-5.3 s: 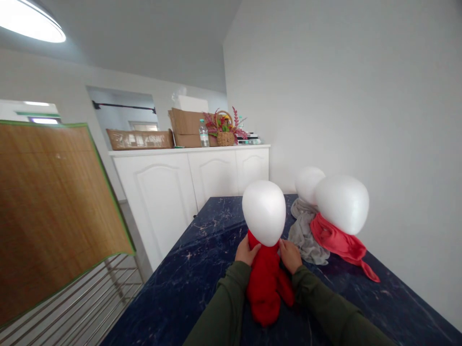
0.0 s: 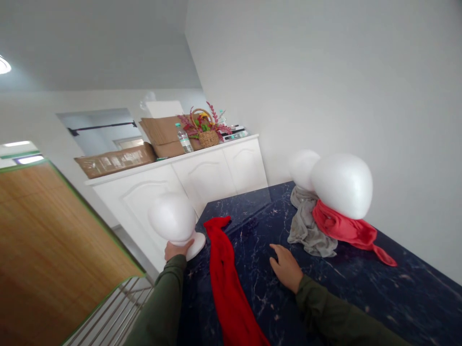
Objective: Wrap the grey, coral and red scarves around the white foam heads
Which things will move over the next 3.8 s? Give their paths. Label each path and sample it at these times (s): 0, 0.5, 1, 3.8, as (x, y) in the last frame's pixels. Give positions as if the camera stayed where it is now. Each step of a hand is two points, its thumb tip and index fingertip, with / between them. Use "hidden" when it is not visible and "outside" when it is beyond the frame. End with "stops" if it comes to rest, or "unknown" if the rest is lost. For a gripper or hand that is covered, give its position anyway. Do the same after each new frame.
white foam head: (175, 223) (173, 224) (178, 221) (169, 231)
white foam head: (342, 188) (342, 188) (342, 188) (310, 200)
coral scarf: (345, 229) (345, 229) (345, 229) (291, 243)
left hand: (191, 240)/(177, 240) (197, 246)/(179, 245) (195, 245)/(175, 247) (219, 290)/(220, 274)
right hand: (273, 258)/(270, 245) (272, 258)/(269, 245) (272, 256)/(270, 244) (314, 245)/(310, 244)

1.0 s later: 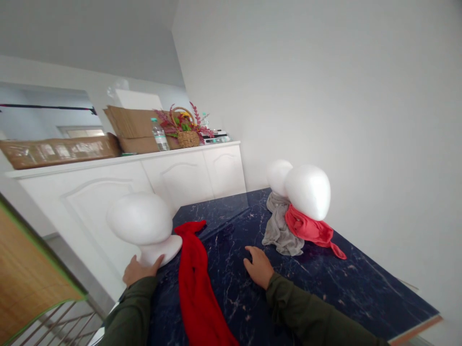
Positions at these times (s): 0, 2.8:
white foam head: (144, 226) (132, 235)
white foam head: (308, 194) (283, 204)
coral scarf: (310, 230) (265, 246)
left hand: (162, 254)/(135, 257) (187, 299)/(190, 282)
right hand: (246, 259)/(245, 248) (285, 246)/(281, 245)

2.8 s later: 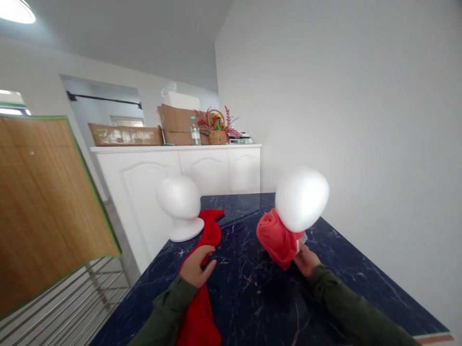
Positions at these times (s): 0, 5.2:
white foam head: (301, 204) (257, 221)
coral scarf: (278, 239) (220, 247)
left hand: (215, 263)/(216, 251) (228, 258)/(236, 249)
right hand: (297, 243)/(294, 241) (285, 252)/(283, 246)

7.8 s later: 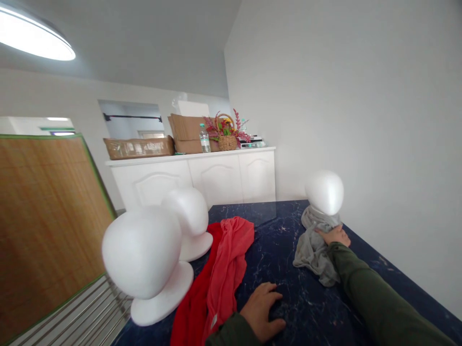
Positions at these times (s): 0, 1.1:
white foam head: (324, 194) (274, 243)
grey scarf: (318, 245) (293, 331)
left hand: (284, 332)/(283, 297) (292, 329)/(287, 288)
right hand: (320, 228)/(340, 226) (308, 291)/(302, 277)

